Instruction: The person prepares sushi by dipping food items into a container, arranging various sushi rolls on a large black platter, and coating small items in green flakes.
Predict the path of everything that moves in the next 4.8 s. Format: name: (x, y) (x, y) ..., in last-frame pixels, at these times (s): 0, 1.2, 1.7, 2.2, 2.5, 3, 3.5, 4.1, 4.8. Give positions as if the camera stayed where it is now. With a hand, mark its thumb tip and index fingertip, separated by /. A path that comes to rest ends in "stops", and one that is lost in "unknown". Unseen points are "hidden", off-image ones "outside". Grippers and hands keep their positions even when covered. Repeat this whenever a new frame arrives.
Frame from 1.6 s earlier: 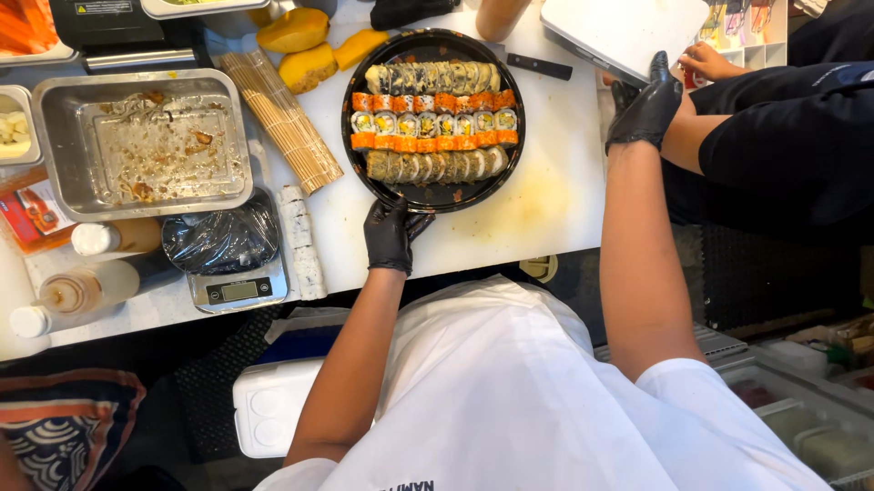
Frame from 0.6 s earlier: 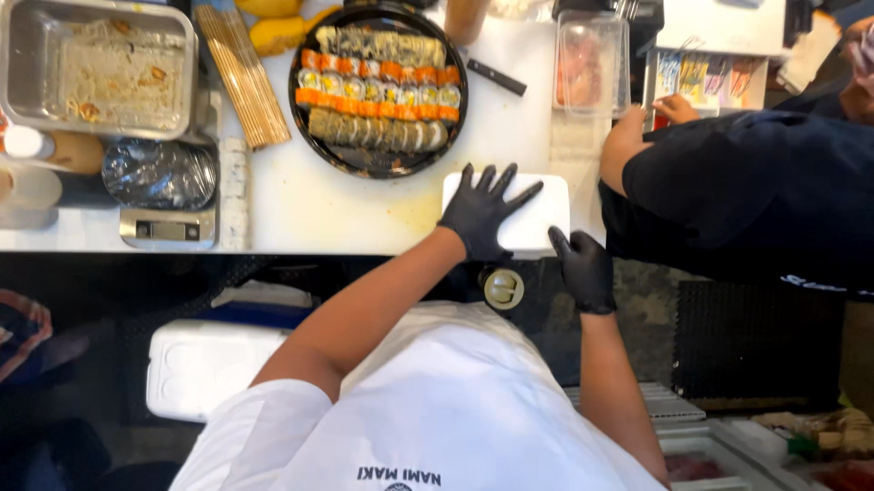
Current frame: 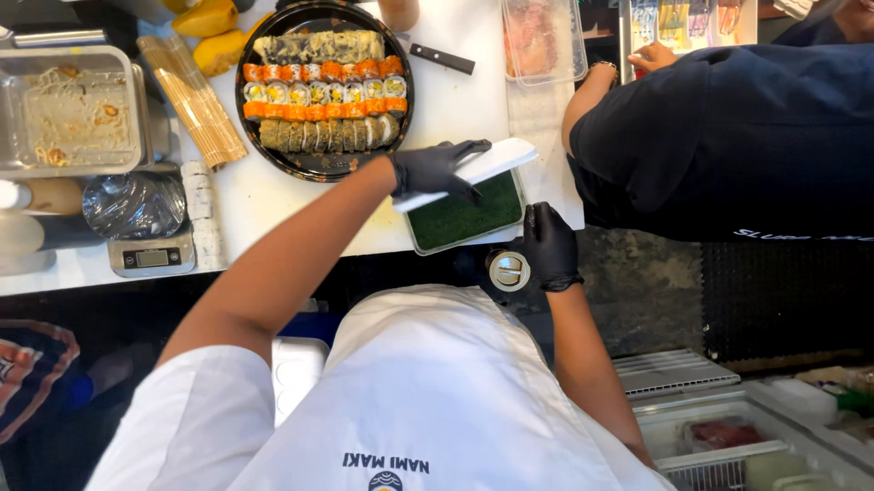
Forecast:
container of green flakes: (466, 211) (485, 216) stops
white rectangular lid: (467, 173) (501, 133) stops
half sushi roll: (198, 190) (190, 227) (211, 226) (275, 224) (281, 230) (302, 244) (469, 215) (470, 224) (469, 209)
half sushi roll: (209, 243) (220, 253) (225, 246) (240, 237) stops
left hand: (474, 197)/(486, 146) (217, 251)/(176, 256) (207, 254)/(187, 255) (225, 249)/(208, 240) (257, 252)/(229, 217) (296, 262)/(292, 232) (450, 228)/(453, 205) (458, 236)/(458, 213) (457, 228)/(454, 203)
right hand: (528, 211)/(532, 218) (200, 238)/(157, 228) (213, 238)/(182, 241) (266, 254)/(253, 225) (305, 250)/(294, 220) (326, 256)/(316, 228) (480, 230)/(475, 198) (485, 235)/(476, 208) (484, 221)/(479, 192)

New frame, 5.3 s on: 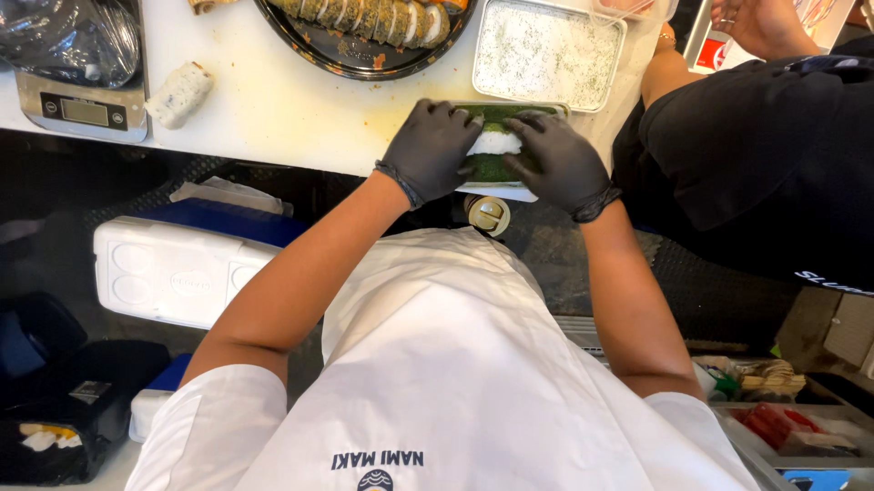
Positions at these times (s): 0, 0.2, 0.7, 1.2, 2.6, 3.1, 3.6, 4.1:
half sushi roll: (494, 142) (492, 142) (489, 146) (496, 129) (488, 35) stops
half sushi roll: (180, 94) (180, 94) (180, 94) (180, 94) (189, 110) (454, 150) stops
left hand: (466, 166)/(473, 127) (466, 161)/(473, 129) (460, 166)/(472, 137) (465, 149)/(479, 112) (170, 129)/(139, 92) (405, 161)/(418, 142) (423, 162)/(435, 144) (431, 166)/(438, 138)
right hand: (504, 158)/(505, 122) (500, 160)/(502, 125) (499, 164)/(501, 127) (504, 153)/(510, 108) (191, 107)/(158, 83) (429, 175)/(432, 133) (461, 171)/(462, 133) (466, 169)/(465, 135)

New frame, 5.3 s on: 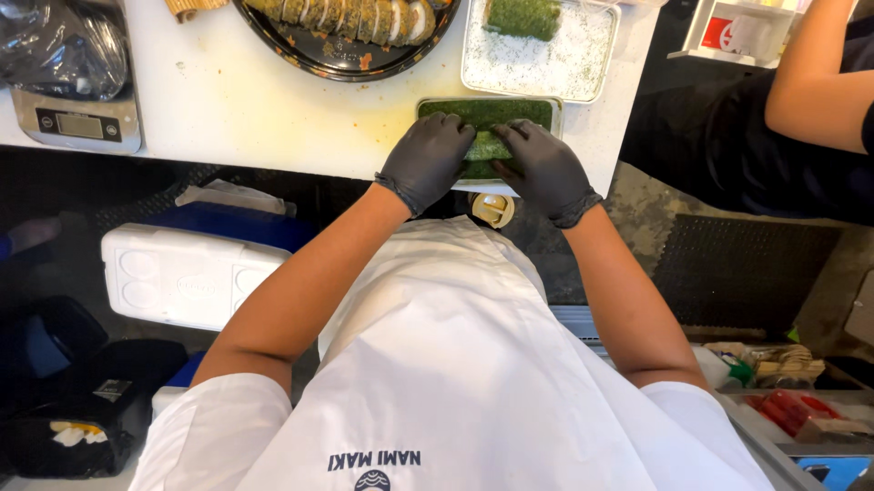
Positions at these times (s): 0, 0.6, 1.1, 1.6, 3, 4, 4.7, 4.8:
half sushi roll: (522, 16) (522, 16) (525, 22) (528, 17) (501, 12) stops
half sushi roll: (485, 145) (514, 60) (512, 60) (519, 55) (518, 61) (510, 50) stops
green-coated sushi piece: hidden hidden hidden hidden (555, 75) (453, 61) (334, 51) (332, 48)
left hand: (461, 160)/(469, 131) (494, 82)/(497, 42) (499, 79)/outside (510, 78)/(515, 5) (540, 76)/(575, 25) (296, 34)/outside (298, 51)/(298, 35) (297, 48)/(297, 35)
right hand: (495, 163)/(499, 123) (545, 77)/(555, 44) (543, 68)/(554, 9) (524, 73)/(539, 2) (539, 87)/(564, 51) (412, 58)/(420, 25) (321, 61)/(306, 24) (322, 61)/(308, 26)

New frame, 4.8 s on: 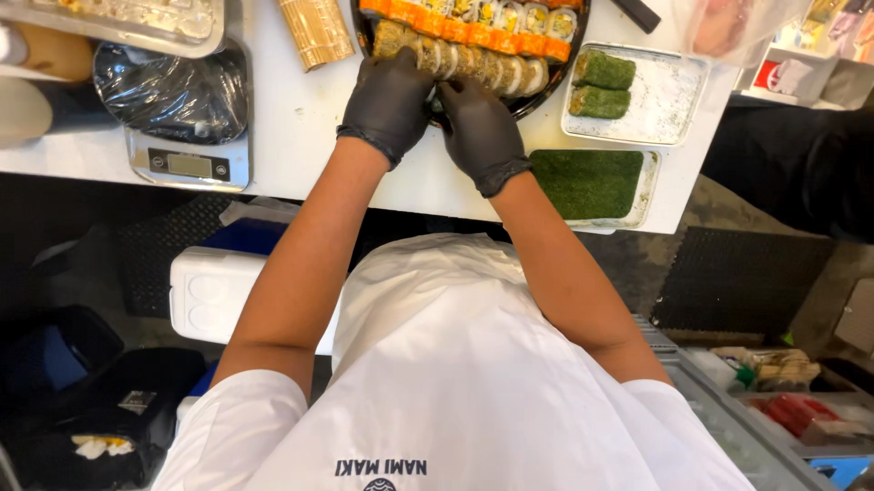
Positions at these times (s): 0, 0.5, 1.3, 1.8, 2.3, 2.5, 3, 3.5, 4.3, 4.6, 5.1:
half sushi roll: (605, 70) (605, 70) (605, 70) (630, 84) (633, 91) (611, 76) (606, 64) stops
half sushi roll: (599, 102) (599, 102) (612, 109) (621, 114) (627, 114) (609, 103) (604, 95) stops
green-coated sushi piece: (405, 78) (400, 75) (423, 90) (423, 90) (423, 90) (423, 90) (423, 90) hidden hidden hidden (435, 83)
green-coated sushi piece: (440, 95) (423, 86) (445, 105) (445, 105) (445, 105) (445, 105) (445, 105) (445, 105) (460, 100) (446, 96) (446, 96)
green-coated sushi piece: hidden hidden hidden hidden hidden (656, 91) (660, 110) (539, 120) (479, 105) (472, 104) (472, 104)
green-coated sushi piece: hidden hidden hidden hidden hidden (655, 115) (646, 102) (646, 102) (646, 102) (646, 102) (635, 121)
left hand: (427, 104)/(430, 92) (412, 98)/(406, 74) (401, 80)/(392, 76) (609, 141)/(641, 71) (615, 127)/(635, 63) (609, 121)/(627, 59) (593, 141)/(614, 96) (456, 112)/(437, 79) (448, 110)/(447, 80) (452, 108)/(439, 86) (445, 106)/(438, 82)
right hand: (449, 116)/(443, 86) (448, 111)/(437, 82) (582, 104)/(578, 83) (618, 140)/(651, 61) (624, 132)/(656, 77) (632, 124)/(671, 79) (660, 132)/(675, 94) (538, 136)/(542, 100) (484, 109)/(488, 87) (640, 102)/(650, 80) (619, 126)/(643, 105)

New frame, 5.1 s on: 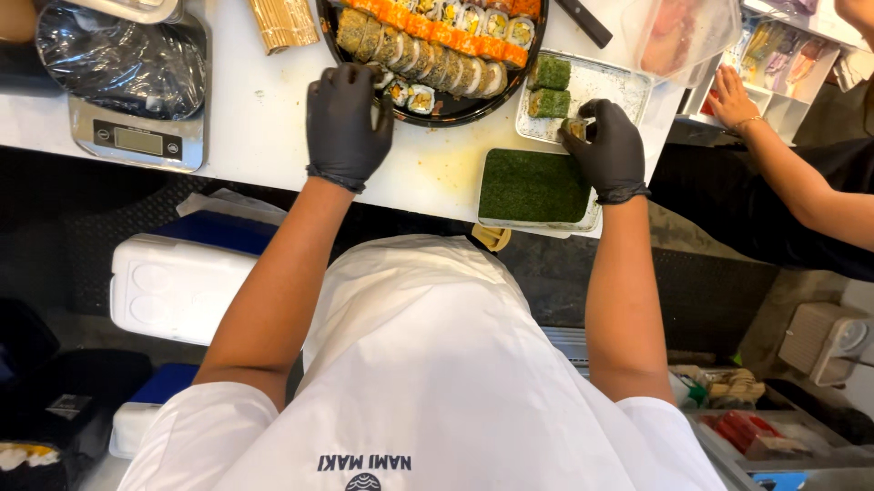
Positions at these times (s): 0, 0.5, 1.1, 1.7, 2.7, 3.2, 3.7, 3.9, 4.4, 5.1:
round black sushi platter: (433, 30) (433, 30) (433, 30) (433, 30) (433, 30) (433, 30) outside outside (394, 44) (383, 83)
green-coated sushi piece: (380, 76) hidden hidden (373, 81) (339, 162) stops
green-coated sushi piece: (576, 130) (550, 109) (445, 109) (438, 105) (407, 174) stops
left hand: (385, 99)/(377, 72) (434, 85)/(455, 24) (436, 75)/(449, 12) (371, 85)/(352, 78) (334, 44)/(347, 16) (297, 10)/outside (387, 108)/(386, 108) (384, 101)/(382, 102) (349, 148)/(347, 144) (352, 23)/outside
right hand: (561, 133)/(583, 114) (535, 114)/(547, 105) (437, 113)/(445, 86) (427, 117)/(438, 91) (452, 65)/(456, 34) (574, 77)/(587, 48) (599, 61)/(610, 32) (594, 59)/(601, 29) (590, 113)/(593, 87) (420, 7)/outside

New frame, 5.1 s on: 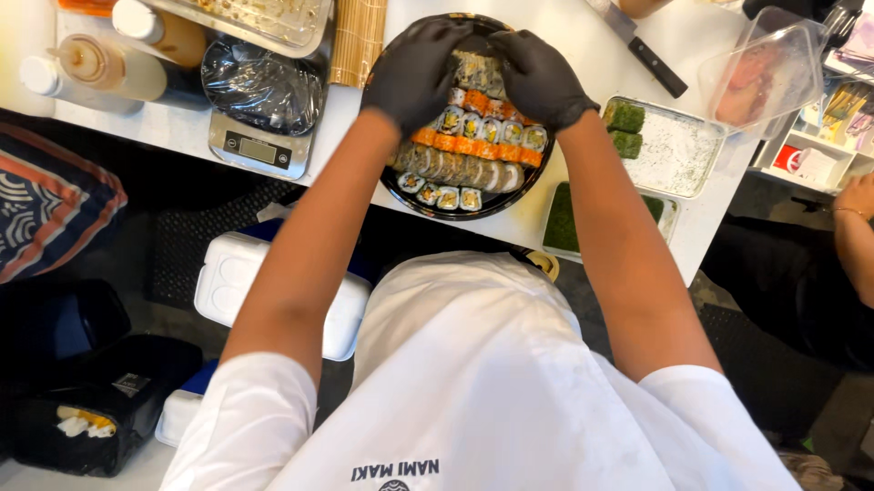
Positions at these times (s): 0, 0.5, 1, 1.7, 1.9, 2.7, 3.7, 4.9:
half sushi roll: (625, 117) (625, 117) (625, 117) (625, 117) (622, 131) (628, 139) (620, 143) hidden
half sushi roll: (624, 143) (624, 143) (624, 143) (624, 143) (617, 158) (620, 162) (613, 162) hidden
left hand: (444, 69)/(452, 38) (445, 68)/(455, 57) (434, 70)/(451, 57) (578, 145)/(592, 85) (610, 169)/(610, 109) (600, 167)/(634, 118) (601, 173)/(632, 118) (424, 64)/(412, 12)
right hand: (502, 61)/(492, 40) (489, 69)/(482, 56) (497, 71)/(486, 59) (647, 156)/(655, 101) (616, 182)/(657, 117) (610, 178)/(647, 114) (643, 191)/(657, 143) (567, 89)/(583, 44)

